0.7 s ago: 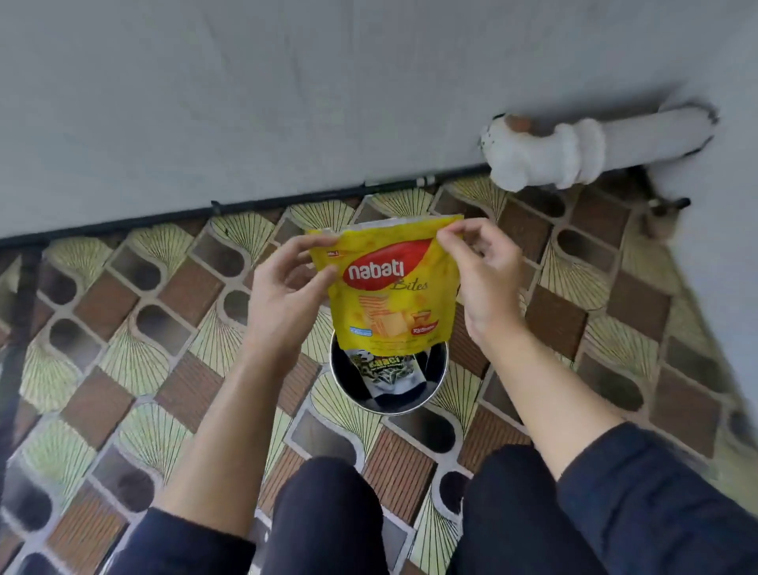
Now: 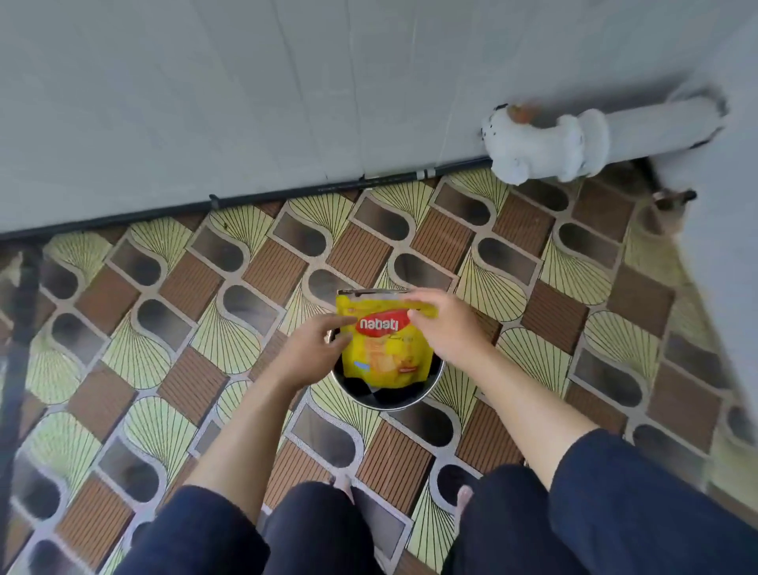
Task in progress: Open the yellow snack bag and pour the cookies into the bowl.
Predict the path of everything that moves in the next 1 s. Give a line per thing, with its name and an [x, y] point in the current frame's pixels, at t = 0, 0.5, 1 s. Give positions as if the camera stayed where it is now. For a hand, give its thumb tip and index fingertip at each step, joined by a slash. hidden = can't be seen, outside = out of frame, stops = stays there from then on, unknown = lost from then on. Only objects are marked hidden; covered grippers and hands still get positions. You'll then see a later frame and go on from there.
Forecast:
left hand: [351, 329]/[358, 314] [366, 291]/[361, 275] [346, 318]/[347, 303]
right hand: [411, 308]/[400, 297] [414, 298]/[417, 272] [404, 328]/[408, 296]

